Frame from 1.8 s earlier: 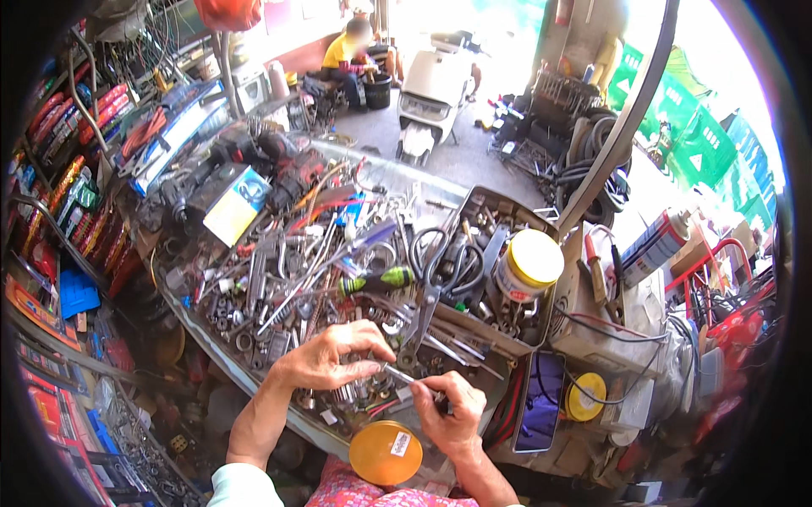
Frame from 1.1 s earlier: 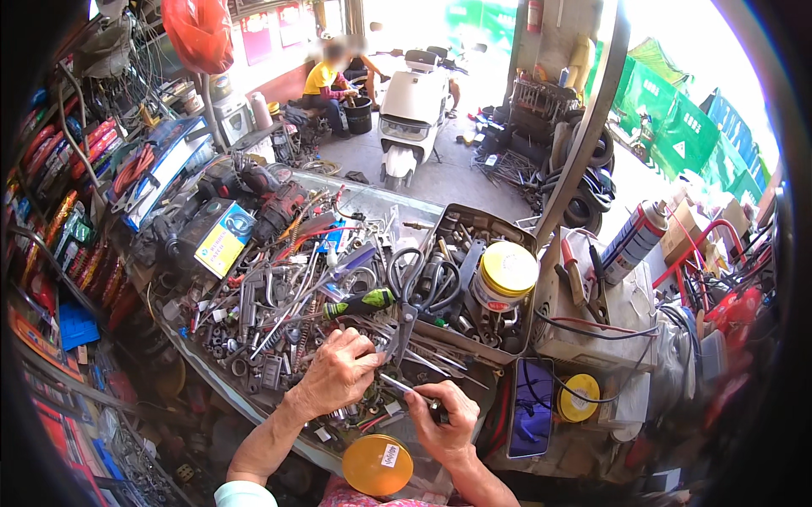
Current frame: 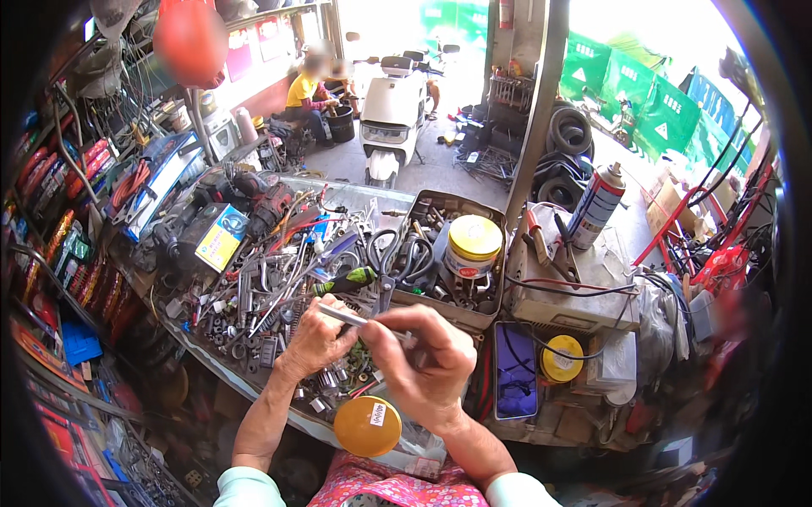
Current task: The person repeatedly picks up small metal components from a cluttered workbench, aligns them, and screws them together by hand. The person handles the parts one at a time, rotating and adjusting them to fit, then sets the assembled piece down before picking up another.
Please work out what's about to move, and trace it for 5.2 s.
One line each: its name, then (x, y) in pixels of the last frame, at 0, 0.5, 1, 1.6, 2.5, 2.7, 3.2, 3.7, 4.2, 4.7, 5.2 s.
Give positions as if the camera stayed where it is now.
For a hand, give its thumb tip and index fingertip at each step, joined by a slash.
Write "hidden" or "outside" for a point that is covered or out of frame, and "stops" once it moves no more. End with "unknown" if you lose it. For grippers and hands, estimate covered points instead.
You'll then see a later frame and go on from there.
long silver bolt: (359, 322) (387, 199) (313, 216) (296, 228) (280, 238) (282, 235) (286, 240) (284, 227) (286, 227) (277, 226) (279, 215)
silver hex nut: hidden (290, 207) (274, 213) (249, 225) (247, 224) (250, 221) (249, 229) (251, 220) (254, 217) (254, 214) (253, 193)
left hand: (357, 332)/(354, 320) (275, 212)/(285, 196) (260, 209)/(280, 194) (255, 240)/(255, 208) (234, 222)/(246, 206) (246, 230)/(250, 207) (262, 241)/(256, 216) (251, 221)/(251, 202) (246, 212)/(247, 196) (248, 213)/(251, 195) (254, 209)/(268, 176)
right hand: (367, 326)/(378, 323) (397, 193)/(412, 190) (327, 224)/(333, 205) (308, 243)/(305, 217) (295, 252)/(293, 226) (299, 250)/(299, 225) (303, 249)/(327, 253) (296, 242)/(298, 218) (299, 245)/(302, 227) (294, 255)/(299, 235) (291, 229)/(296, 236)

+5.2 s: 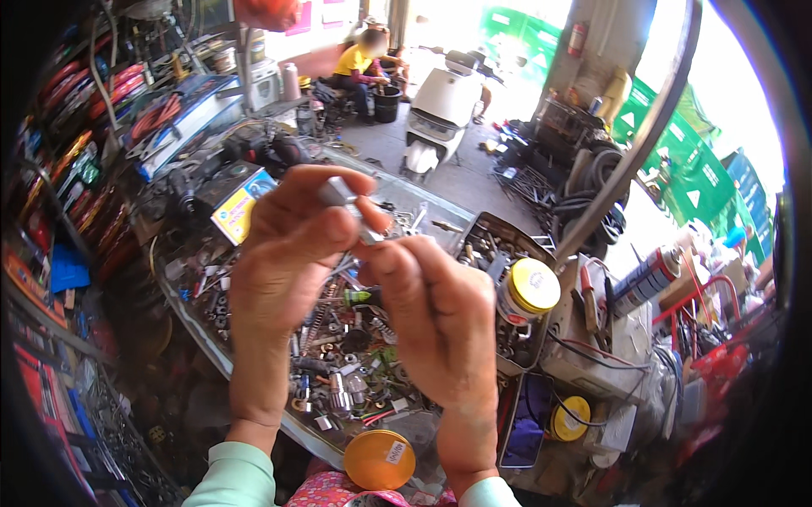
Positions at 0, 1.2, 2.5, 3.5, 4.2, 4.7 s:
long silver bolt: (367, 233) (427, 249) (423, 254) (418, 254) (409, 251) (417, 260)
silver hex nut: (336, 193) (454, 240) (444, 254) (451, 254) (449, 246) (449, 258)
left hand: (337, 220)/(360, 172) (428, 254)/(418, 266) (424, 266)/(419, 240) (421, 265)/(422, 242) (417, 263)/(418, 236) (423, 271)/(428, 244)
right hand: (378, 256)/(379, 262) (451, 232)/(455, 219) (431, 235)/(464, 272) (449, 219)/(448, 268) (427, 249)/(442, 249) (444, 231)/(447, 260)

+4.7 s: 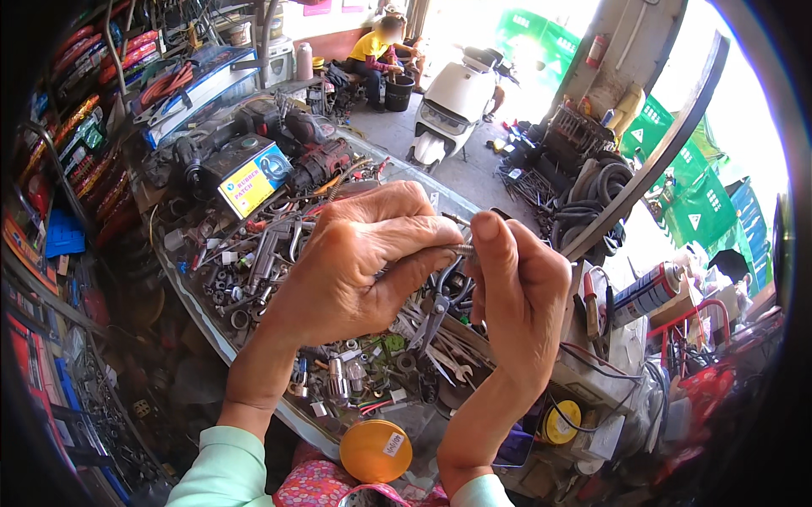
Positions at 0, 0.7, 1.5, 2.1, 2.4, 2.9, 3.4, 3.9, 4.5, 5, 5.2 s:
long silver bolt: (444, 248) (439, 236) hidden hidden (435, 238) (417, 206) (420, 205) (415, 238) (424, 233) (417, 233) (443, 234)
silver hex nut: (475, 250) (474, 237) hidden hidden (466, 235) (423, 152) (414, 154) (459, 234) (471, 230) stops
left hand: (448, 261)/(457, 233) (444, 250)/(448, 226) (410, 241)/(404, 226) (407, 243)/(413, 228) (423, 241)/(436, 219) (404, 186)/(420, 162) (399, 178)/(421, 166) (439, 241)/(448, 213) (452, 242)/(432, 227) (452, 238)/(439, 231) (455, 243)/(439, 238)
right hand: (474, 223)/(470, 252) (459, 225)/(468, 231) (455, 213)/(455, 253) (454, 227)/(468, 239) (480, 213)/(459, 235) (404, 239)/(422, 221) (421, 241)/(428, 237) (461, 215)/(466, 236) (476, 214)/(484, 230) stops

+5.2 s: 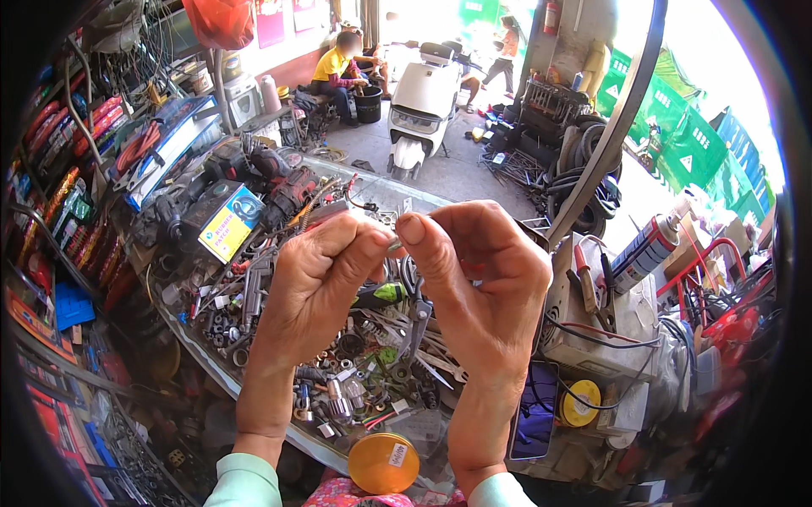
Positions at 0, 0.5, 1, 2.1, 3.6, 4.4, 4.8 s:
long silver bolt: (388, 246) (370, 257) (364, 253) (368, 255) (371, 258) (399, 247) (402, 247)
silver hex nut: (406, 238) (408, 240) (403, 239) (409, 240) (419, 240) (422, 236) (428, 236)
left hand: (399, 253)/(388, 250) (404, 253)/(389, 238) (394, 248)/(389, 243) (394, 240)/(393, 243) (397, 246)/(399, 253) (400, 249)/(398, 250) (396, 236)/(402, 252)
right hand: (407, 224)/(425, 233) (404, 224)/(418, 233) (400, 224)/(416, 230) (407, 223)/(419, 227) (417, 216)/(428, 221) (418, 216)/(430, 220) (424, 218)/(437, 224)

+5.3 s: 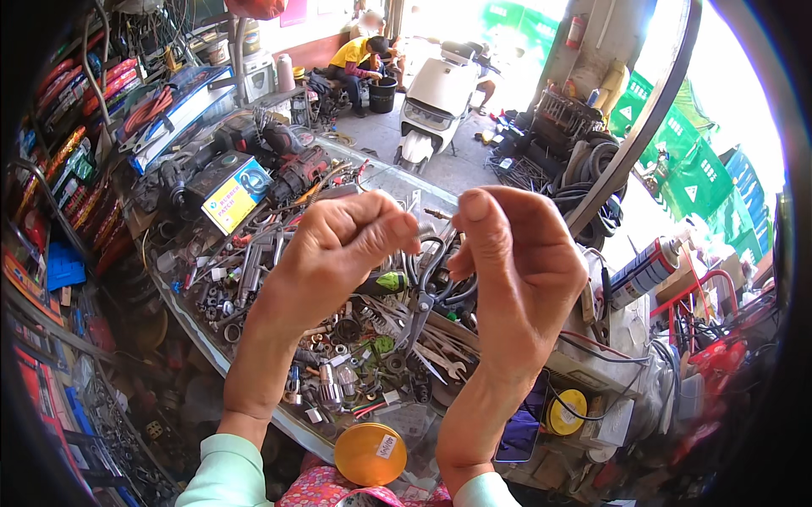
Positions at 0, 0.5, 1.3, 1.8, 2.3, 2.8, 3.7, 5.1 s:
long silver bolt: hidden hidden (369, 253) (368, 252) (368, 259) (361, 259) (351, 256) (349, 251)
silver hex nut: (462, 221) (423, 215) (427, 244) (438, 233) (439, 247) (439, 243) (433, 236) (415, 248)
left hand: (410, 221)/(411, 242) (399, 216)/(403, 225) (419, 255)/(409, 244) (420, 251)/(416, 241) (421, 259)/(421, 244) (420, 257)/(419, 241) (411, 256)/(410, 247) (400, 256)/(402, 243)
right hand: (471, 194)/(473, 197) (419, 217)/(431, 193) (423, 221)/(448, 249) (454, 213)/(449, 232) (431, 229)/(447, 233) (435, 231)/(452, 241) (422, 229)/(439, 248) (416, 234)/(430, 239)

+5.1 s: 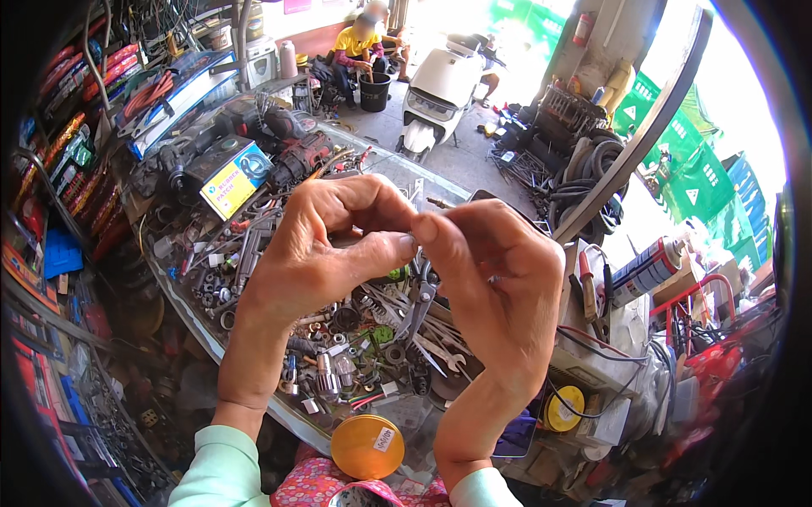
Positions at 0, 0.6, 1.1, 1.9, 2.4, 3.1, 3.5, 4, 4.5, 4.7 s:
long silver bolt: (355, 237) (356, 243) (364, 244) (368, 248) (369, 247) (362, 238) (362, 240) (357, 242) (401, 238) (377, 238)
left hand: (408, 244)/(411, 230) (403, 248)/(406, 235) (409, 248)/(414, 235) (412, 263)/(408, 242) (410, 261)/(404, 241) (406, 259)/(400, 235) (413, 260)/(400, 236) (414, 251)/(412, 244) (420, 250)/(406, 237) (425, 246)/(412, 234)
right hand: (426, 221)/(440, 227) (423, 219)/(446, 241) (427, 223)/(448, 245) (418, 239)/(443, 252) (420, 243)/(442, 253) (416, 242)/(433, 238) (419, 234)/(444, 253) (423, 228)/(445, 250) (433, 223)/(450, 240) (438, 219)/(454, 238)

